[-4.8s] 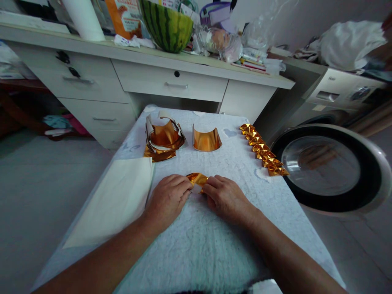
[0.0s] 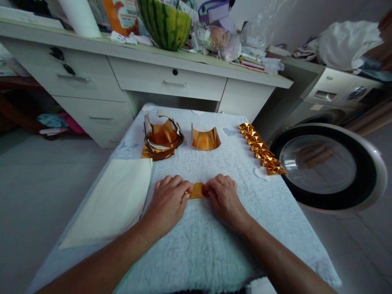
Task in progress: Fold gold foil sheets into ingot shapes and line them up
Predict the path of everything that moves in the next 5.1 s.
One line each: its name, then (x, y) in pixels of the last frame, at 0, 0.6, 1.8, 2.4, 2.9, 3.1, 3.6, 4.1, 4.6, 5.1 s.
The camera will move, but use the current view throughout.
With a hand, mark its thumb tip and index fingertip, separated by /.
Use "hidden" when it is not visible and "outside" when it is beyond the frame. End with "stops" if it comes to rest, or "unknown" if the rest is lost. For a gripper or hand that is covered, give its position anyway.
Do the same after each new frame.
left hand: (186, 193)/(191, 194) (182, 193)/(189, 194) (183, 196)/(189, 194) (183, 196)/(189, 195) (182, 197)/(189, 195) (184, 199)/(189, 194) (188, 193)/(192, 191) stops
right hand: (211, 190)/(205, 193) (188, 192)/(202, 189) (208, 191)/(213, 175) (219, 194)/(212, 170) (220, 191)/(213, 180) (213, 199)/(206, 185) (210, 193)/(206, 187) (212, 191)/(208, 186) (213, 191)/(209, 186) (211, 187)/(208, 186)

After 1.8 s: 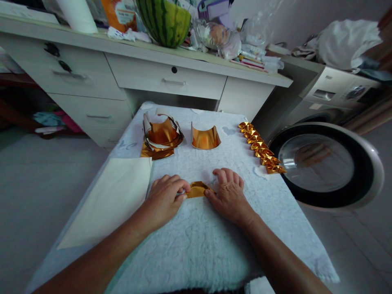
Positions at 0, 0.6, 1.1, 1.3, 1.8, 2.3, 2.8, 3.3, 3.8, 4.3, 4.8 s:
left hand: (183, 195)/(189, 193) (183, 195)/(189, 194) (181, 196)/(189, 194) (184, 198)/(189, 193) (188, 192)/(191, 190) (189, 194)/(193, 185) (188, 194)/(193, 185) (187, 187)/(191, 187) stops
right hand: (207, 190)/(212, 174) (219, 192)/(212, 169) (220, 190)/(213, 179) (213, 198)/(206, 184) (209, 192)/(206, 186) (211, 190)/(208, 185) (213, 189)/(209, 185) (211, 186)/(208, 185) (209, 189)/(204, 186) (209, 186)/(205, 187) (208, 188)/(203, 185)

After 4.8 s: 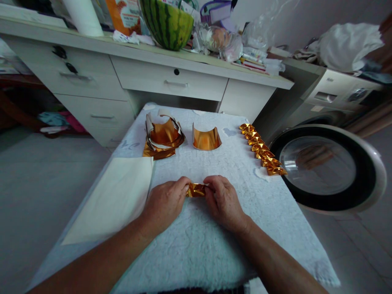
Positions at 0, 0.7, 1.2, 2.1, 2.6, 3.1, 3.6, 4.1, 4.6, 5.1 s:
folded gold foil ingot: (196, 190) (196, 189) (199, 186) (229, 182) (270, 184) (277, 184) (278, 183) stops
left hand: (187, 187)/(190, 187) (186, 187)/(190, 185) (188, 185)/(194, 183) (192, 190)/(195, 177) (189, 192)/(194, 179) (190, 192)/(194, 179) (190, 193)/(193, 179) (189, 193)/(193, 180) (189, 193)/(195, 180) (190, 193)/(196, 184)
right hand: (208, 189)/(203, 185) (209, 190)/(205, 184) (213, 185)/(210, 184) (245, 176)/(240, 175) (286, 183)/(283, 182) (294, 184)/(290, 182) (297, 188)/(297, 182) (264, 196)/(260, 194) (266, 195)/(264, 192) (224, 159)/(223, 162)

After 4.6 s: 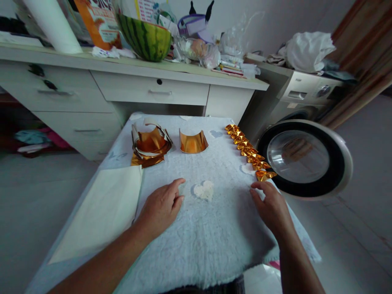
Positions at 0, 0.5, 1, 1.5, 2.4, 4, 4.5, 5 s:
gold foil sheet with white back: (193, 144) (193, 144) (193, 143) (193, 142) (193, 142) (193, 141) (188, 141) (182, 161)
right hand: (252, 189)/(251, 187) (211, 160)/(210, 163) (204, 146)/(208, 147) (207, 146)/(207, 148) (206, 146)/(206, 148) (212, 138)/(210, 140) (208, 138)/(206, 139) (199, 154)/(201, 155)

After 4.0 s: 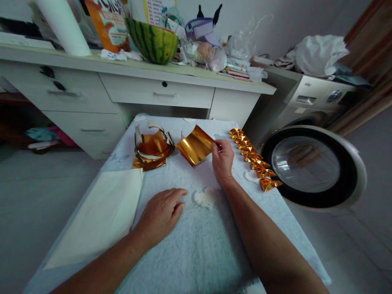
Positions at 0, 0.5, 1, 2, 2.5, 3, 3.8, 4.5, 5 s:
gold foil sheet with white back: (195, 145) (190, 146) (183, 167) (191, 181) (186, 184) (188, 184) (182, 184) (183, 187) (183, 188)
right hand: (215, 143)/(213, 145) (211, 144)/(209, 144) (201, 160)/(203, 161) (209, 160)/(208, 167) (209, 166)/(207, 165) (203, 177)/(197, 169) (198, 191)/(190, 193) (192, 184)/(195, 174) (194, 183)/(194, 177)

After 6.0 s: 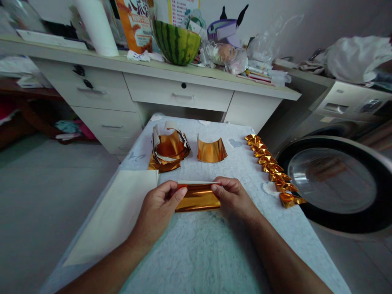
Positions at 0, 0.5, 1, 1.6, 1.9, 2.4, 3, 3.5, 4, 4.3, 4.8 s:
gold foil sheet with white back: (198, 197) (200, 201) (201, 201) (200, 202) (201, 201) (200, 202) stops
left hand: (187, 189)/(184, 197) (187, 190)/(186, 191) (187, 190)/(187, 193) (186, 190)/(186, 193) (186, 189)/(185, 193) (185, 197)/(185, 202) (185, 197)/(186, 203) (185, 197)/(191, 190) (190, 203)/(195, 205) (195, 208)/(194, 207) (193, 214)/(195, 206)
right hand: (211, 187)/(211, 193) (209, 192)/(213, 197) (208, 193)/(213, 196) (208, 192)/(213, 197) (209, 192)/(214, 197) (207, 191)/(209, 188) (208, 189)/(209, 181) (207, 189)/(211, 181) (207, 190)/(206, 193) (204, 196)/(206, 192) (198, 207)/(207, 195)

